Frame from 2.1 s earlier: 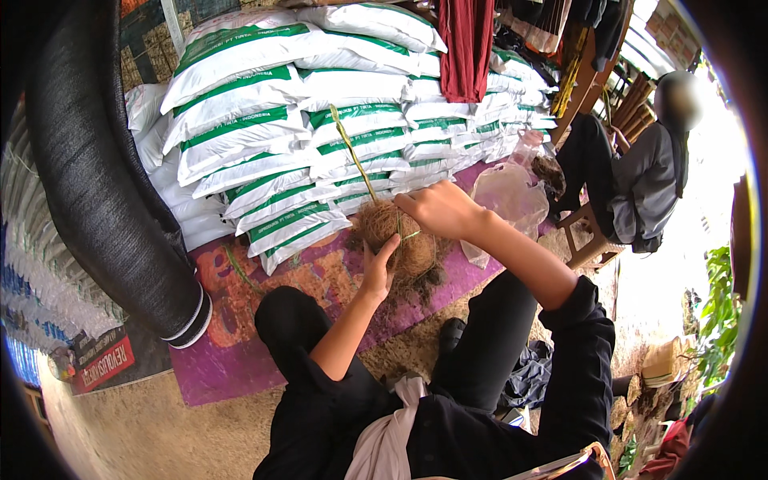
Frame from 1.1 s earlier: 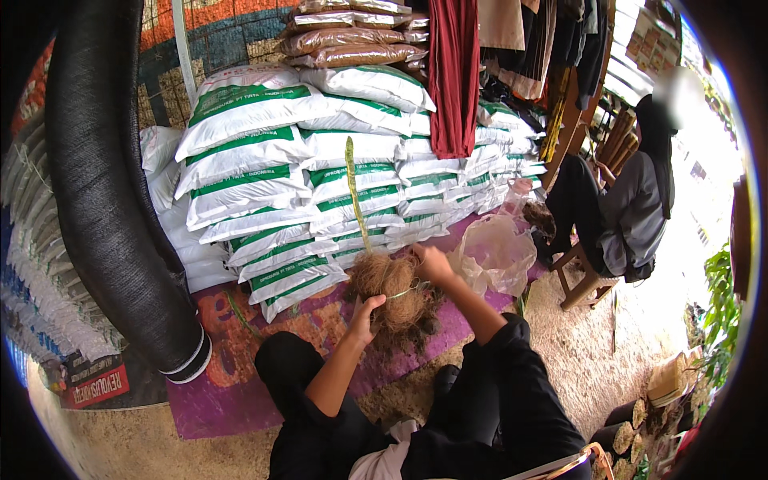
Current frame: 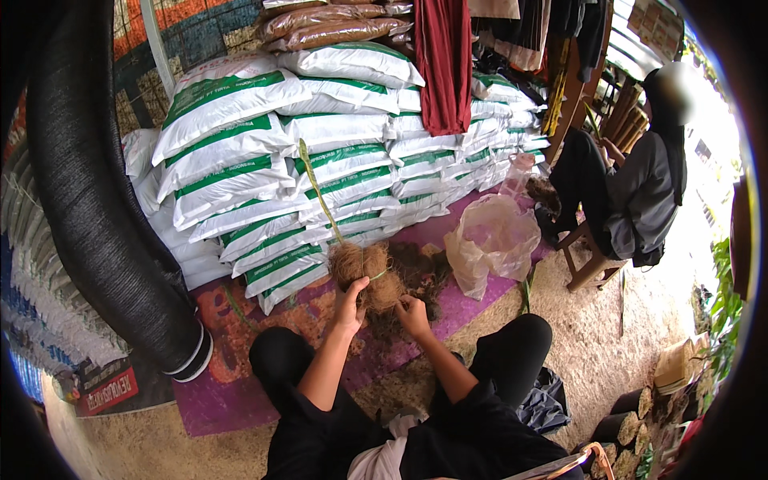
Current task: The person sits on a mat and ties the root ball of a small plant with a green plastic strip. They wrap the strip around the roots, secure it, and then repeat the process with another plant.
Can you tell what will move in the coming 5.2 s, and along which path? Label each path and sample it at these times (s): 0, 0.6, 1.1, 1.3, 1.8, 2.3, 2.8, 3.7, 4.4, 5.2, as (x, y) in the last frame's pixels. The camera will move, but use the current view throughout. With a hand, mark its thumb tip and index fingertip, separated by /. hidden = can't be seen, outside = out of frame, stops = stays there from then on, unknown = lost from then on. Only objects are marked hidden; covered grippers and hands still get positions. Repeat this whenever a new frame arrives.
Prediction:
seedling with coir-wrapped root ball: (358, 266) (364, 264) (360, 265) (362, 267) (360, 265) (366, 268) (383, 274) (371, 274) (369, 278) (375, 272)
thin green plastic string: (379, 276) (384, 271) (380, 271) (382, 269) (380, 268) (383, 272) (400, 289) (396, 284) stops
left hand: (368, 279)/(365, 269) (365, 274)/(368, 269) (366, 277)/(361, 266) (366, 273)/(364, 266) (366, 273)/(363, 265) (372, 274)/(360, 265) (389, 295)/(375, 267) (379, 291)/(373, 275) (383, 287)/(364, 277) (384, 294)/(377, 273)
right hand: (401, 304)/(405, 289) (387, 303)/(389, 287) (383, 309)/(381, 310) (404, 308)/(408, 299) (385, 324)/(381, 325) (389, 332)/(386, 333) (414, 257)/(401, 247) (395, 302)/(387, 304) (397, 321)/(395, 311) (404, 308)/(405, 296)

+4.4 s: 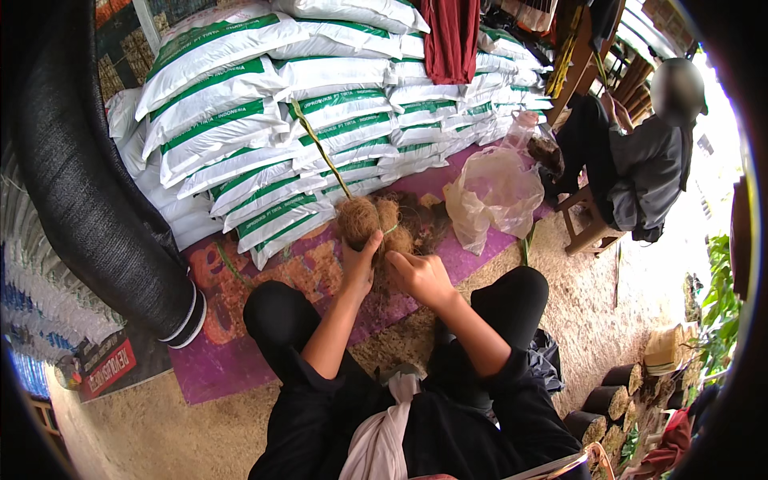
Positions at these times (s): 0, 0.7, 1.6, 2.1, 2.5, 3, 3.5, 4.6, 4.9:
seedling with coir-wrapped root ball: (364, 223) (370, 217) (375, 219) (367, 220) (367, 219) (368, 219) (370, 219) (373, 226) (349, 247)
thin green plastic string: (390, 230) (394, 227) (399, 227) (392, 230) (392, 229) (394, 231) (391, 226) (397, 239) (363, 255)
left hand: (379, 232)/(358, 223) (381, 240)/(373, 218) (398, 244)/(371, 215) (398, 243)/(360, 213) (397, 243)/(353, 212) (397, 241)/(356, 212) (391, 244)/(363, 212) (386, 235)/(365, 226) (355, 253)/(341, 251)
right hand: (395, 269)/(393, 258) (403, 254)/(404, 241) (410, 243)/(412, 234) (404, 243)/(406, 234) (404, 239)/(405, 230) (401, 244)/(404, 232) (413, 228)/(435, 193) (422, 238)/(436, 213) (470, 227)/(470, 215)

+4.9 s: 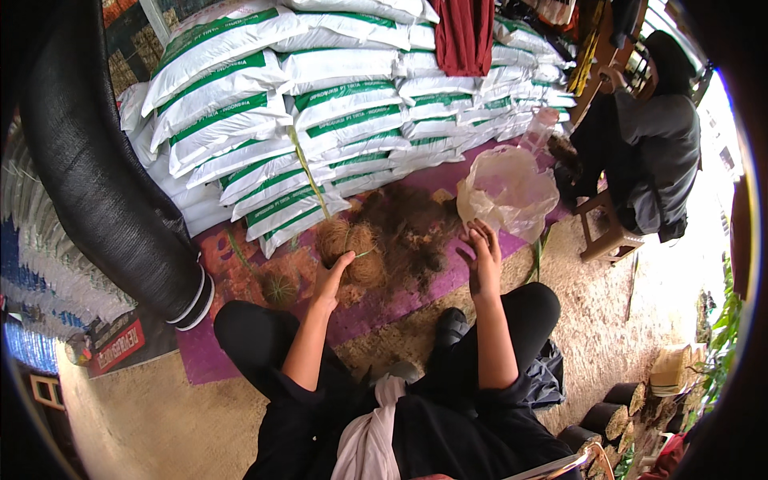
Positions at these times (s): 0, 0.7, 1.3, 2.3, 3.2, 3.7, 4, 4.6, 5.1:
seedling with coir-wrapped root ball: (347, 246) (364, 270) (354, 273) stops
thin green plastic string: hidden hidden hidden (291, 241) (313, 224) (339, 177) (370, 185) (368, 233) (359, 213)
left hand: (353, 253)/(343, 248) (379, 275)/(347, 268) (362, 277)/(335, 273) (294, 258)/(289, 255) (307, 221)/(308, 224) (339, 176)/(332, 174) (363, 188)/(350, 178) (363, 232)/(363, 218) (333, 210)/(343, 199)
right hand: (473, 233)/(475, 220) (439, 267)/(452, 235) (425, 276)/(431, 244) (383, 278)/(378, 279) (378, 262)/(368, 261) (374, 214)/(373, 209) (380, 193)/(382, 188) (378, 224)/(377, 216) (393, 207)/(392, 210)

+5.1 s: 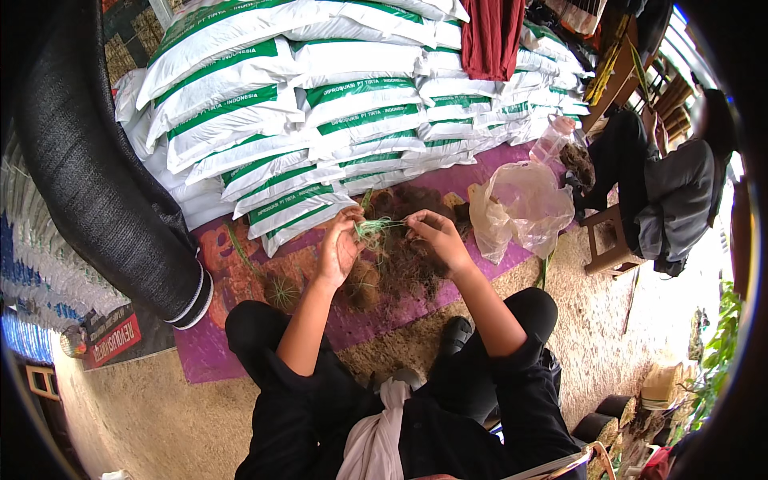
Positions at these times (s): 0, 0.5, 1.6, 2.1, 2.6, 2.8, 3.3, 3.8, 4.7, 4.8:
thin green plastic string: (376, 227) (370, 225) (361, 210) (348, 239) (425, 202) (426, 201) (341, 225) (322, 218) (363, 260) (363, 259)
left hand: (348, 222)/(358, 209) (355, 225)/(358, 208) (297, 209)/(310, 198) (303, 204)/(294, 198) (242, 226)/(236, 228) (244, 224)/(236, 226) (291, 227)/(277, 200) (328, 204)/(325, 198) (373, 243)/(375, 232) (374, 243)/(375, 238)
right hand: (412, 221)/(409, 223) (433, 207)/(430, 204) (453, 199)/(449, 198) (421, 190)/(424, 189) (393, 141)/(404, 146) (403, 115)/(412, 122) (267, 140)/(274, 148) (240, 154)/(251, 162) (296, 118)/(300, 134) (304, 116)/(307, 131)

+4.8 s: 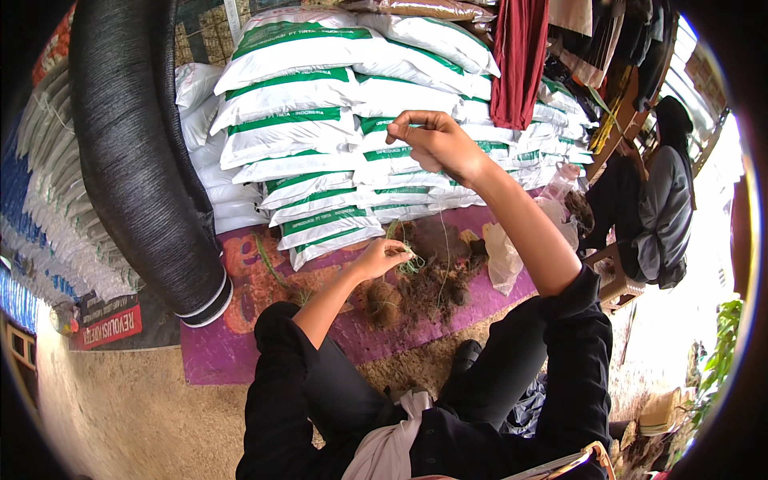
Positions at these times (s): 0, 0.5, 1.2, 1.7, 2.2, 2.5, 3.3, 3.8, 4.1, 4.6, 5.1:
thin green plastic string: (412, 260) (390, 247) (390, 232) (398, 223) (411, 218) (418, 238) (418, 237) (439, 234) (437, 224) (437, 217) (449, 215)
left hand: (411, 256)/(410, 254) (386, 239)/(389, 240) (360, 219)/(361, 218) (335, 209)/(335, 210) (312, 231)/(309, 231) (311, 245)/(310, 241) (396, 237)/(389, 221) (426, 224)/(429, 228) (411, 212)/(416, 218) (370, 198)/(371, 196) (345, 208)/(348, 208)
right hand: (397, 129)/(395, 141) (444, 194)/(447, 177) (407, 219)/(406, 225) (456, 204)/(455, 205) (499, 203)/(497, 206) (490, 208)/(488, 211) (451, 225)/(443, 228) (455, 227)/(446, 228) (468, 225)/(462, 222) (492, 217)/(488, 215) (537, 216)/(538, 217)

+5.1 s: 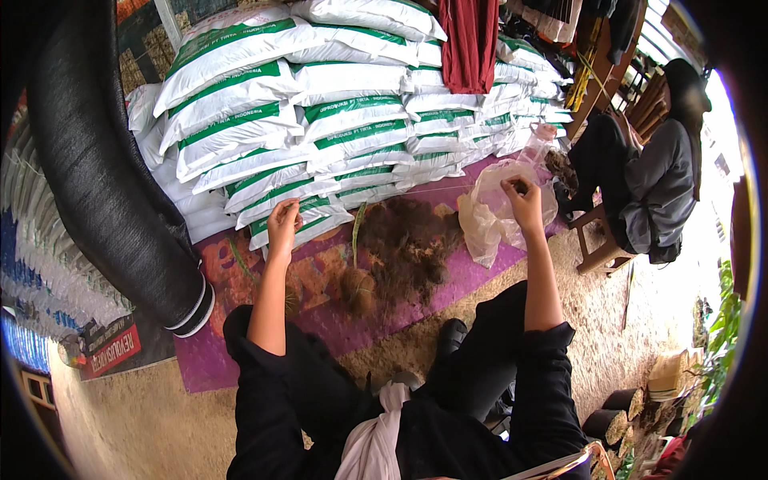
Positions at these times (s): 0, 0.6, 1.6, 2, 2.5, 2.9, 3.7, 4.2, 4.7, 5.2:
seedling with coir-wrapped root ball: (356, 290) (356, 290) (356, 290) (356, 290) (356, 290) (356, 290) (356, 290) (364, 286) (373, 264) (363, 221)
thin green plastic string: hidden hidden hidden hidden hidden hidden (365, 295) (374, 285) (385, 273) (371, 225)
thin green plastic string: (402, 194) (412, 212) (393, 261) (390, 233) (413, 251) (393, 249) (423, 256) (437, 255) (441, 228) (443, 226)
left hand: (295, 203)/(299, 202) (280, 231)/(279, 225) (382, 240)/(384, 227) (364, 221)/(363, 206) (411, 252)/(413, 233) (384, 238)/(382, 224) (363, 294)/(343, 301) (378, 294)/(351, 300) (379, 275)/(361, 277) (357, 229)/(362, 221)
right hand: (503, 183)/(504, 185) (548, 191)/(550, 192) (411, 238)/(403, 220) (419, 239)/(421, 238) (415, 242)/(407, 231) (406, 249)/(406, 251) (426, 250)/(426, 255) (440, 249)/(440, 252) (443, 220)/(442, 224) (444, 222)/(443, 227)

